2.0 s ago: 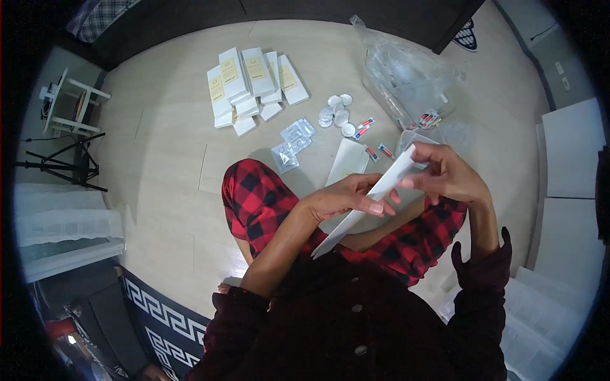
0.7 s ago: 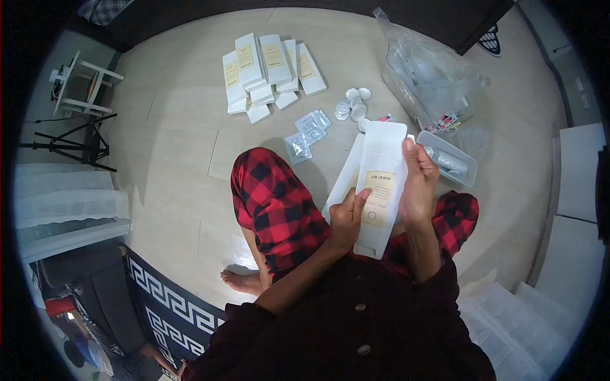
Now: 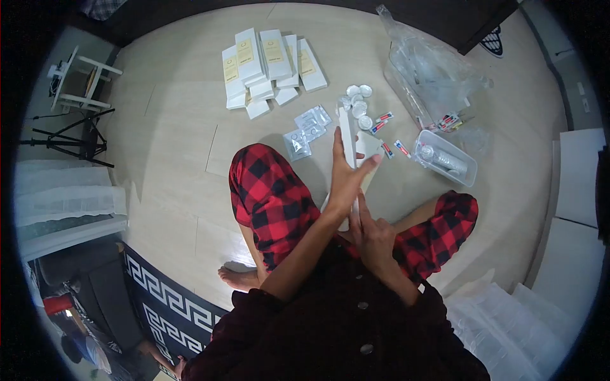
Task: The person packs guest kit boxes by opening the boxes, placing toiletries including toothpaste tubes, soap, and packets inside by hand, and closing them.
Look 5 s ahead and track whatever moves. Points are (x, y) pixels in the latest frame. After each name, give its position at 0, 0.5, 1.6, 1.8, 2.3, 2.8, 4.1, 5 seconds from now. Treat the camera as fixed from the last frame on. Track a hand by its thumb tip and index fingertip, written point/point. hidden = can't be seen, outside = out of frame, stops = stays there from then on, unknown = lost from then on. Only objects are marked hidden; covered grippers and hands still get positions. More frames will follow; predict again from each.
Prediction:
white guest kit box: (349, 157) (383, 195) (402, 210) (405, 203) (401, 208) (402, 208) (329, 153) (325, 159)
left hand: (360, 146)/(352, 133) (382, 180)/(365, 148) (416, 224)/(391, 166) (418, 219)/(387, 162) (414, 223)/(386, 169) (413, 225)/(382, 170) (341, 169)/(310, 137) (336, 164)/(301, 142)
right hand: (354, 219)/(363, 194) (391, 179)/(412, 153) (417, 203)/(415, 187) (421, 199)/(415, 190) (406, 206)/(402, 191) (405, 195)/(401, 189) (387, 149)/(386, 139) (367, 127)/(370, 120)

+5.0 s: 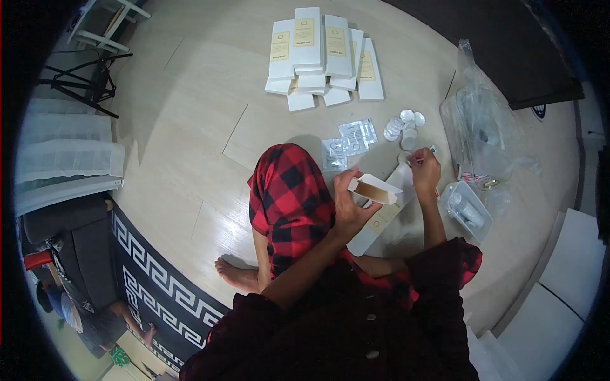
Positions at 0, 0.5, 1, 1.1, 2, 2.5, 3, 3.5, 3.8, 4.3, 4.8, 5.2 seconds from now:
silver sachet: (353, 138) (353, 138) (353, 138) (353, 138) (396, 227) (387, 216) hidden hidden hidden hidden hidden hidden
clear plastic bag: (486, 129) (486, 129) (486, 129) (486, 129) (486, 129) (486, 129) (486, 129) (487, 121) (479, 126) (475, 124) (505, 114) (500, 122)
bunch of wrapped toothbrushes: hidden hidden hidden hidden hidden hidden hidden hidden hidden hidden (521, 131) (445, 148)
left hand: (378, 199)/(355, 169) (384, 200)/(351, 176) (376, 192)/(341, 165) (377, 191)/(343, 164) (381, 200)/(354, 181) (379, 199)/(357, 183) (380, 198)/(354, 172) (380, 199)/(359, 172) stops
right hand: (411, 159)/(416, 153) (405, 153)/(413, 146) (383, 147)/(391, 132) (361, 130)/(365, 111) (412, 237)/(412, 237) (403, 234)/(402, 224) (505, 175)/(505, 168) (465, 132)/(467, 124) (451, 143)/(457, 130) (457, 151)/(462, 143) (532, 148)/(536, 142) (439, 164)/(437, 169)

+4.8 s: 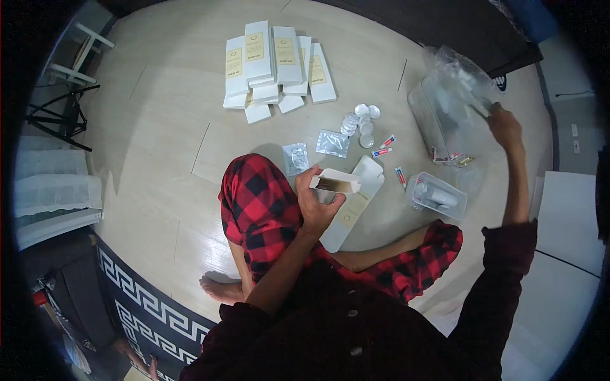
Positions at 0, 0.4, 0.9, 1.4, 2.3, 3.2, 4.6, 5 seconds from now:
white guest kit box: (335, 185) (334, 184) (346, 180) (371, 234) (401, 213) (390, 286) (384, 272) (382, 272)
wrapped toothbrush: hidden hidden (450, 177) (453, 322) (445, 227) hidden hidden hidden
bunch of wrapped toothbrushes: (477, 103) (403, 134) (400, 149) stops
left hand: (339, 192)/(315, 169) (337, 191)/(315, 166) (345, 193)/(321, 164) (380, 230)/(349, 209) (396, 240)/(376, 195) (373, 298)/(383, 288) (390, 251)/(394, 243) (392, 249)/(394, 243)
right hand: (491, 116)/(494, 110) (400, 151)/(399, 156) (465, 173)/(449, 162) (451, 335)/(426, 304) (426, 237)/(439, 218) (397, 292)/(401, 283) (406, 253)/(403, 245) (405, 252)/(403, 244)

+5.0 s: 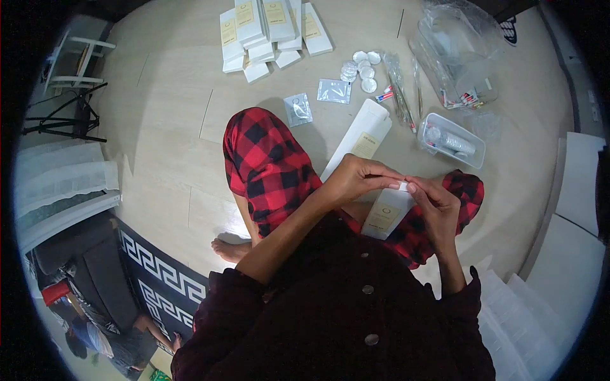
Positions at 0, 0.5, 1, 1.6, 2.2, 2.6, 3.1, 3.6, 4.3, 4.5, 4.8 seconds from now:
white guest kit box: (387, 211) (385, 210) (399, 186) (311, 10) (308, 21) stops
white guest kit box: (361, 141) (361, 141) (361, 141) (361, 141) (360, 136) (363, 138) (389, 127) (388, 166) (373, 155) (387, 175) (389, 184)
left hand: (396, 184)/(399, 178) (391, 187)/(397, 178) (384, 201)/(386, 177) (308, 29)/(299, 19) (364, 175)/(346, 134) (364, 173)/(341, 133) (397, 172)/(369, 126) (380, 154)/(380, 154) (347, 115)/(353, 120) (379, 143)/(377, 132) (387, 165)/(386, 146)
right hand: (412, 188)/(410, 180) (408, 190)/(408, 179) (421, 168)/(425, 156) (409, 109)/(412, 102) (369, 135)/(380, 116) (374, 130)/(382, 125) (395, 149)/(395, 136) (413, 123)/(406, 130) (383, 203)/(375, 199) (396, 186)/(404, 163) (407, 168)/(411, 148)

